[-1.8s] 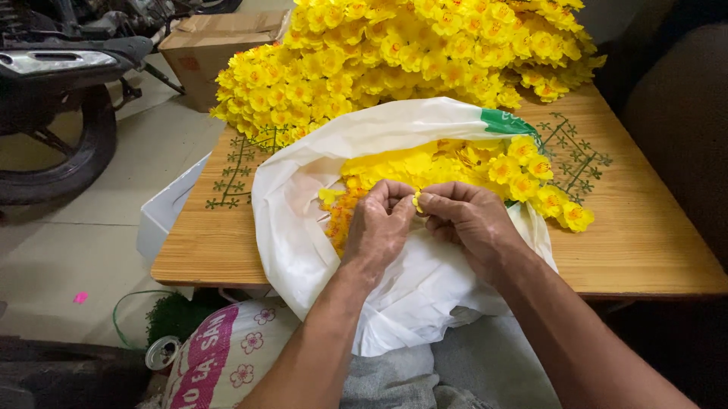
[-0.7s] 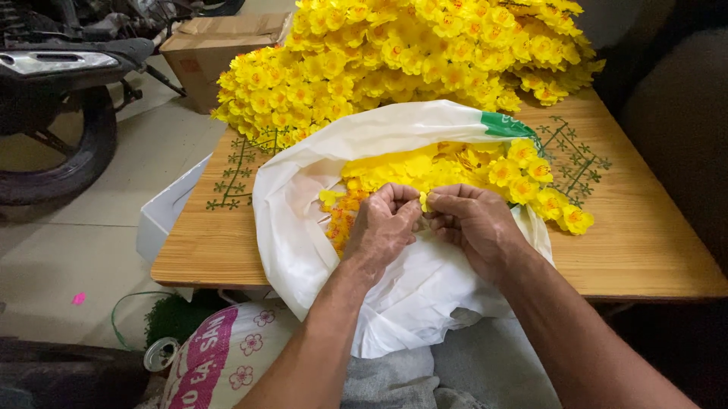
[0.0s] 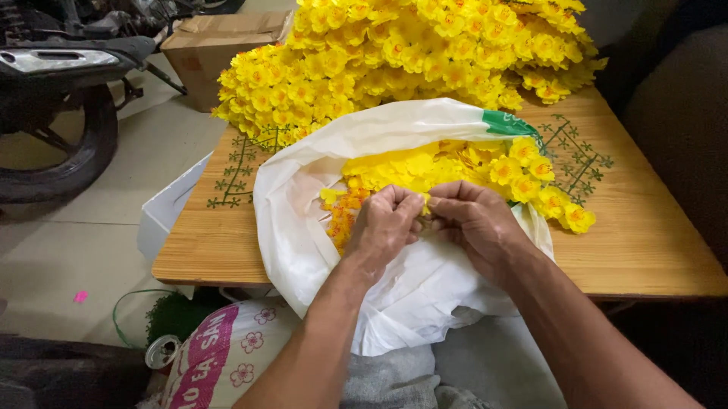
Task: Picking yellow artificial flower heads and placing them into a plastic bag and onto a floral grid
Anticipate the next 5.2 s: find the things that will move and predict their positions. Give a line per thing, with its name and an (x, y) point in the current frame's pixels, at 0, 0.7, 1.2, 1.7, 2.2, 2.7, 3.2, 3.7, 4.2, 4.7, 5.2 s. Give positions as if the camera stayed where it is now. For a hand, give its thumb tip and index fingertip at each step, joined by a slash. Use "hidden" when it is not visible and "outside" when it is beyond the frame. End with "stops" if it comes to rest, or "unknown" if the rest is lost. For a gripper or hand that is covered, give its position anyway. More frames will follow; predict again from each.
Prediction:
yellow artificial flower head: (425, 204) (424, 210) (421, 210) (395, 201) (409, 197) (407, 200) (407, 202) (407, 206) (401, 196) (385, 194) (391, 192)
left hand: (421, 197)/(423, 207) (417, 203)/(418, 211) (411, 203)/(413, 204) (385, 191)/(387, 188) (398, 193)/(399, 191) (392, 178)/(397, 195) (400, 192)/(399, 200) (399, 193)/(398, 196) (391, 202)/(398, 188) (384, 196)/(384, 183) (391, 190)/(393, 184)
right hand: (428, 205)/(429, 197) (431, 204)/(438, 195) (431, 205)/(433, 195) (427, 178)/(431, 176) (412, 192)/(422, 190) (411, 198)/(418, 196) (408, 199)/(412, 198) (409, 202)/(414, 200) (413, 205)/(413, 193) (420, 183)/(425, 176) (423, 165)/(430, 160)

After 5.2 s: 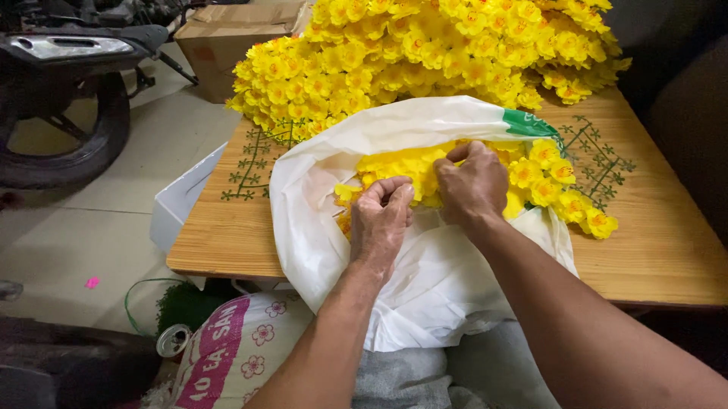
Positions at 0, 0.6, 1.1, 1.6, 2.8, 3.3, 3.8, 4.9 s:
yellow artificial flower head: (409, 191) (410, 188) (412, 186) (422, 195) (427, 197) (424, 200) (428, 205) (473, 197)
left hand: (410, 190)/(411, 183) (411, 185)/(412, 185) (412, 181)/(417, 190) (421, 186)/(422, 199) (421, 202)/(412, 190) (411, 170)/(412, 192) (424, 195)/(419, 202) (464, 194)/(468, 193)
right hand: (441, 164)/(449, 160) (443, 165)/(451, 157) (455, 151)/(451, 145) (436, 185)/(433, 183) (433, 198)/(440, 198) (431, 199)/(439, 201) (433, 207)/(437, 202) (475, 201)/(477, 199)

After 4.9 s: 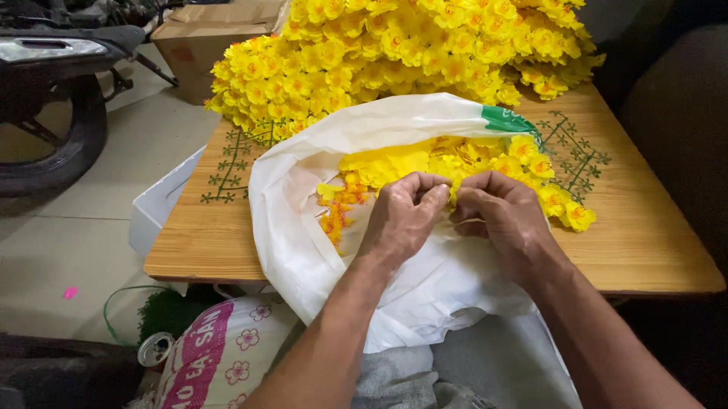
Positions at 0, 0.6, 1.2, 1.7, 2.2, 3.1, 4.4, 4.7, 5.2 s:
green plastic sprig with yellow flowers: (545, 175) (545, 175) (556, 174) (534, 177) (522, 170) (523, 167) (522, 164) (527, 171) (534, 175)
yellow artificial flower head: (454, 192) (494, 179) (588, 181) (545, 183) (548, 188) (532, 191) (535, 189) (543, 186) hidden
left hand: (444, 190)/(449, 188) (488, 180)/(492, 181) (536, 175)/(505, 162) (510, 129)/(494, 159) (519, 187)/(498, 185) (518, 185)/(491, 177) (521, 181)/(494, 176) (494, 155)/(515, 166) (526, 190)/(526, 179)
right hand: (455, 196)/(458, 194) (496, 185)/(501, 179) (598, 185)/(608, 184) (552, 192)/(574, 192) (555, 191)/(555, 193) (530, 194)/(535, 194) (533, 192)/(542, 191) (547, 190)/(554, 186) (542, 198)/(549, 195)

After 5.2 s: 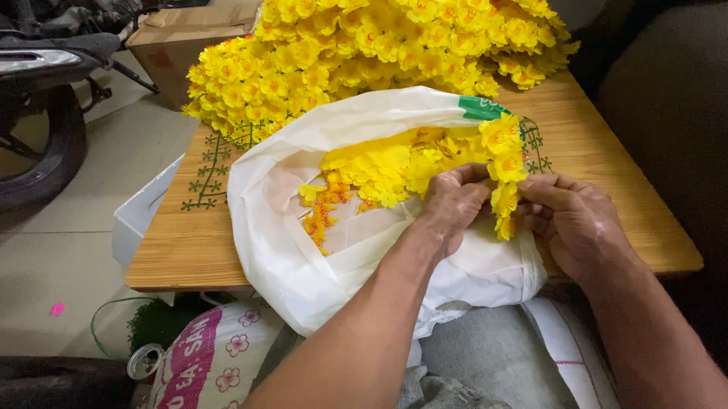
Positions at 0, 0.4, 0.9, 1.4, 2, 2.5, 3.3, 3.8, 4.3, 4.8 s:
green plastic sprig with yellow flowers: (507, 166) (503, 168) (504, 172) (500, 172) (497, 182) (496, 183) (530, 146) (533, 158) stops
left hand: (503, 181)/(504, 170) (495, 196)/(507, 188) (493, 195)/(504, 189) (490, 192)/(499, 180) (500, 195)/(497, 187) (492, 200)/(498, 191) (462, 155)/(462, 153) (389, 200)/(389, 203) (395, 192)/(399, 192) (374, 199)/(367, 188)
right hand: (520, 188)/(526, 185) (516, 191)/(526, 187) (512, 194)/(520, 196) (509, 199)/(514, 195) (514, 201)/(516, 200) (512, 202)/(515, 201) (547, 172)/(551, 165) (477, 177)/(485, 174) (405, 203)/(402, 196) (421, 189)/(418, 192)

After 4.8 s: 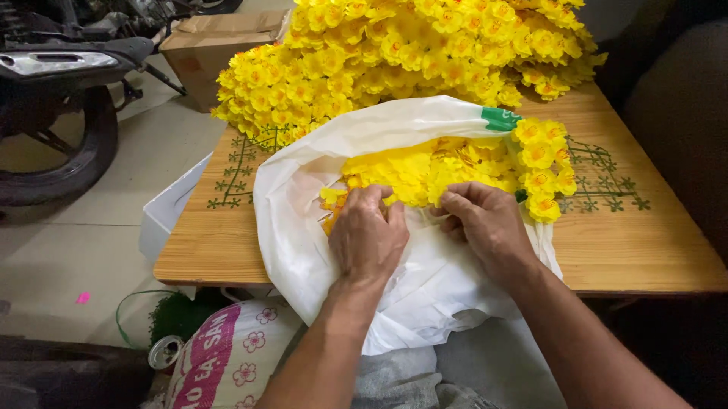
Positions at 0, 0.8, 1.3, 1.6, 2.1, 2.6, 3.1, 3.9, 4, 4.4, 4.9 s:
yellow artificial flower head: (439, 204) (441, 203) (440, 199) (433, 204) (436, 207) (440, 210) (432, 206) (361, 194) (359, 194) (368, 195) (374, 195)
left hand: (395, 204)/(388, 193) (389, 199)/(390, 207) (422, 204)/(427, 206) (430, 209)/(435, 202) (435, 197)/(433, 203) (442, 205)/(436, 210) (428, 205)/(430, 207) (348, 194)/(352, 182) (348, 193)/(351, 183) (362, 191)/(366, 183) (367, 193)/(373, 183)
right hand: (442, 196)/(438, 199) (448, 194)/(447, 192) (443, 199)/(445, 195) (437, 205)/(438, 200) (436, 206)/(442, 202) (437, 211)/(443, 199) (432, 210)/(436, 199) (377, 199)/(375, 193) (375, 198)/(371, 190) (408, 191)/(417, 166) (420, 174)/(421, 176)

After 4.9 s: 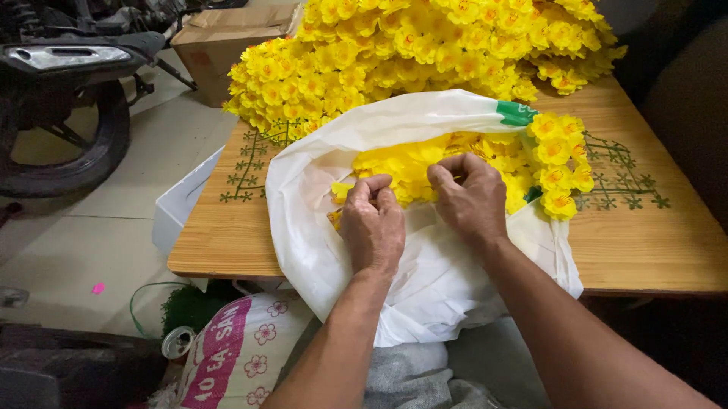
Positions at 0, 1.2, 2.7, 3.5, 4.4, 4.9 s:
yellow artificial flower head: (388, 190) (418, 190) (396, 189) (395, 187) (421, 188) (423, 190)
left hand: (381, 187)/(387, 178) (411, 180)/(410, 186) (384, 185)/(390, 183) (390, 186)/(396, 178) (417, 180)/(422, 199) (408, 191)/(415, 183)
right hand: (435, 169)/(436, 171) (422, 187)/(429, 184) (418, 177)/(425, 167) (424, 152)/(422, 157) (441, 171)/(442, 177) (431, 194)/(436, 193)

